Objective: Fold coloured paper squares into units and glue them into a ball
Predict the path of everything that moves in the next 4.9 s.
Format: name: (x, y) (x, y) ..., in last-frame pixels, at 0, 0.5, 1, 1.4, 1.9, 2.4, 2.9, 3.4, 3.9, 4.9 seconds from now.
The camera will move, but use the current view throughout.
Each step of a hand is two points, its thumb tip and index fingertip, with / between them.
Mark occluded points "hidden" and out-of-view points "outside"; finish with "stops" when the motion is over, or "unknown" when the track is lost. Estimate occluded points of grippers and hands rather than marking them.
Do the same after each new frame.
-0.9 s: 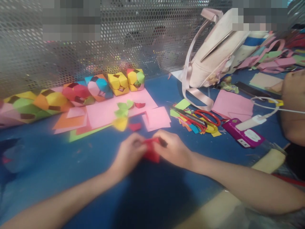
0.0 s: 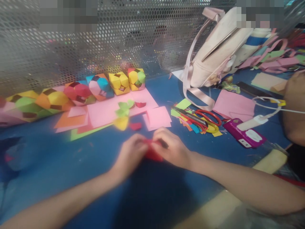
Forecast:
red folded paper square: (153, 151) (154, 153) (153, 151) (154, 151) (154, 147) (153, 149) (152, 145) (152, 147) (151, 145) (151, 147)

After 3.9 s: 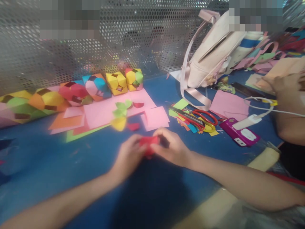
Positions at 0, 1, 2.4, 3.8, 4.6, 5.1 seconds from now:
right hand: (154, 143)/(155, 142) (149, 144)/(149, 144) (152, 141)/(152, 143) (151, 139)/(150, 141) (151, 141)/(152, 144) (152, 141)/(154, 145)

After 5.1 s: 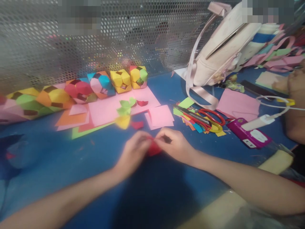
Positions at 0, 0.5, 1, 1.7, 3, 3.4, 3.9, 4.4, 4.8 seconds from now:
left hand: (150, 140)/(151, 140) (148, 138)/(150, 140) (149, 139)/(151, 139) (148, 143)/(146, 144) (150, 137)/(154, 143) (149, 136)/(152, 139) stops
right hand: (156, 140)/(158, 144) (156, 139)/(157, 143) (158, 139)/(157, 143) (157, 141)/(160, 145) (157, 137)/(156, 141) (156, 134)/(155, 140) stops

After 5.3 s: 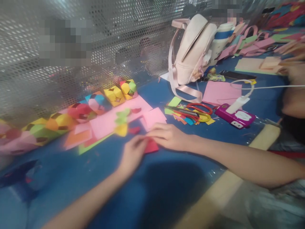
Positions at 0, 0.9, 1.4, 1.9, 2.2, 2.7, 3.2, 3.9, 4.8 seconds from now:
right hand: (152, 138)/(146, 138) (155, 139)/(153, 141) (155, 139)/(153, 142) (153, 140)/(152, 138) (153, 139)/(153, 142) (155, 141)/(155, 143) stops

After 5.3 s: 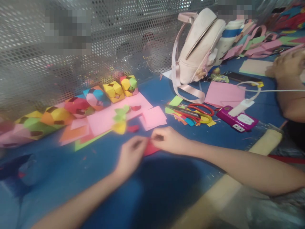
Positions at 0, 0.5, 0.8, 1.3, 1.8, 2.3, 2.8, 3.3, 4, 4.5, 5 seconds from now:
red folded paper square: (151, 148) (150, 148) (150, 149) (150, 144) (149, 144) (149, 146) (149, 144) (149, 142) (147, 143) stops
left hand: (147, 141)/(149, 142) (147, 141)/(149, 141) (148, 142)/(150, 142) (146, 140)/(147, 142) (144, 139)/(144, 139) (144, 139)/(144, 139) (144, 140)/(146, 140) (144, 139)/(144, 140) (145, 141)/(143, 139) (145, 143)/(145, 141) (143, 142)/(141, 140)
right hand: (154, 142)/(154, 145) (154, 143)/(155, 145) (154, 143)/(155, 146) (153, 142)/(149, 140) (150, 138)/(149, 139) (151, 138)/(152, 142) (151, 138)/(148, 138) (151, 138)/(151, 140) (151, 141)/(156, 145) stops

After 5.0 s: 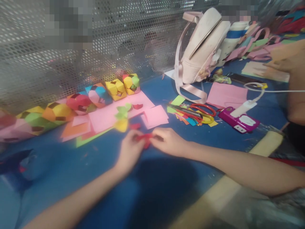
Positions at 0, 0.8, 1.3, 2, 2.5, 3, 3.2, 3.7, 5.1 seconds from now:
red folded paper square: (147, 140) (150, 143) (150, 145) (152, 147) (152, 146) (152, 142) (149, 142) (150, 138) (148, 143)
left hand: (144, 140)/(143, 138) (147, 137)/(152, 137) (148, 138)/(151, 139) (150, 140)/(152, 142) (150, 140)/(152, 141) (148, 139)/(150, 137) (146, 138)/(147, 139) (144, 138)/(144, 137) (148, 138)/(148, 135)
right hand: (151, 140)/(155, 143) (154, 136)/(155, 141) (154, 138)/(157, 143) (153, 136)/(154, 141) (152, 135)/(152, 140) (153, 132)/(154, 138) (151, 135)/(151, 134) (151, 136)/(152, 136) (154, 137)/(156, 143)

